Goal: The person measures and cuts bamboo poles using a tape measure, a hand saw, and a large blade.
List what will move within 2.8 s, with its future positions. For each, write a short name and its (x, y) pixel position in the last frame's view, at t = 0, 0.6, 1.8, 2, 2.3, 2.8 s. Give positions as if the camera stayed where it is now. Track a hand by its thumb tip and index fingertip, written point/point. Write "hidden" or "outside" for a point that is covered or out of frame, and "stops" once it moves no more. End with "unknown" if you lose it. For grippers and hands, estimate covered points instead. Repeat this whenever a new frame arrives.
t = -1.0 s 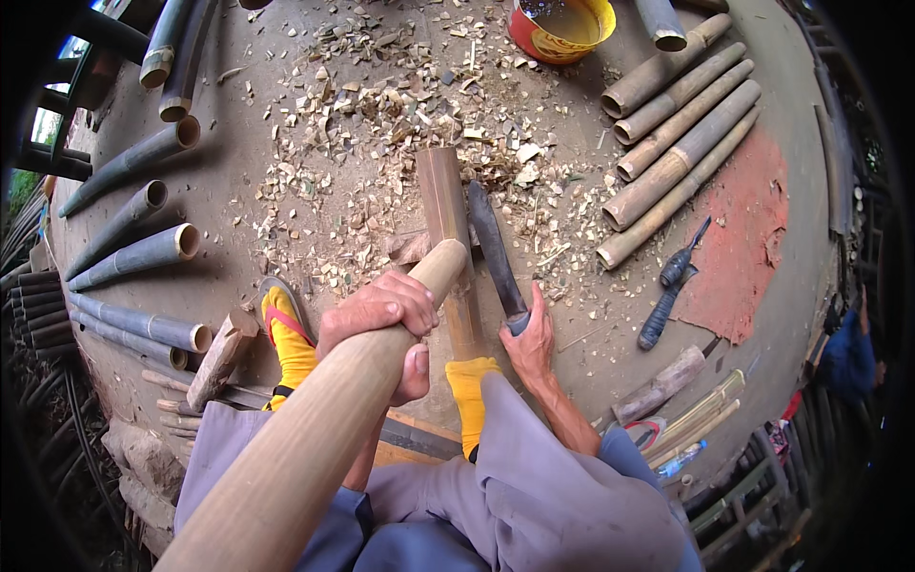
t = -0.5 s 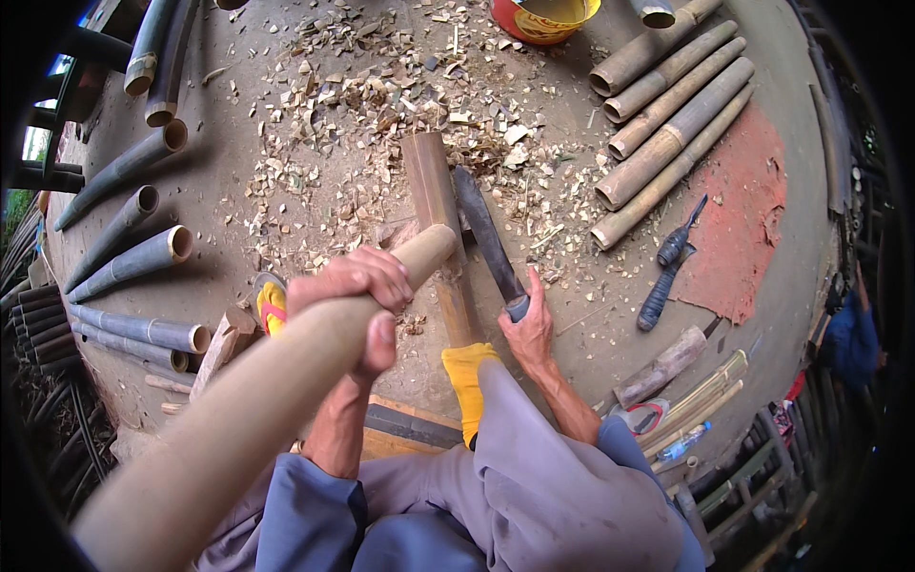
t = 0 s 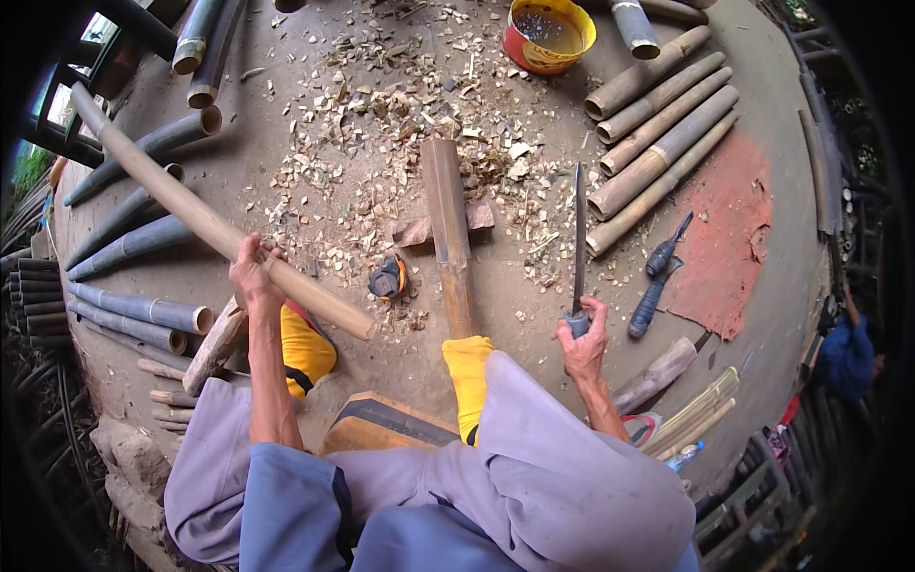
long pale bamboo pole: (212, 227) (185, 281) (193, 272) stops
large dark machete: (579, 250) (577, 55) (363, 150) (381, 193) (398, 224) (389, 223)
thick wooden club: (655, 375) (655, 375) (657, 375) (663, 374) (598, 298) (515, 252)
left hand: (252, 234)/(256, 238) (188, 271)/(193, 283) (359, 249)/(354, 232) (336, 245)/(327, 249) (348, 242)/(330, 249) (345, 233)/(325, 236)
right hand: (564, 321)/(585, 295) (620, 96)/(616, 76) (634, 378)/(660, 388) (635, 376)/(653, 377) (571, 338)/(621, 293) (506, 296)/(543, 223)

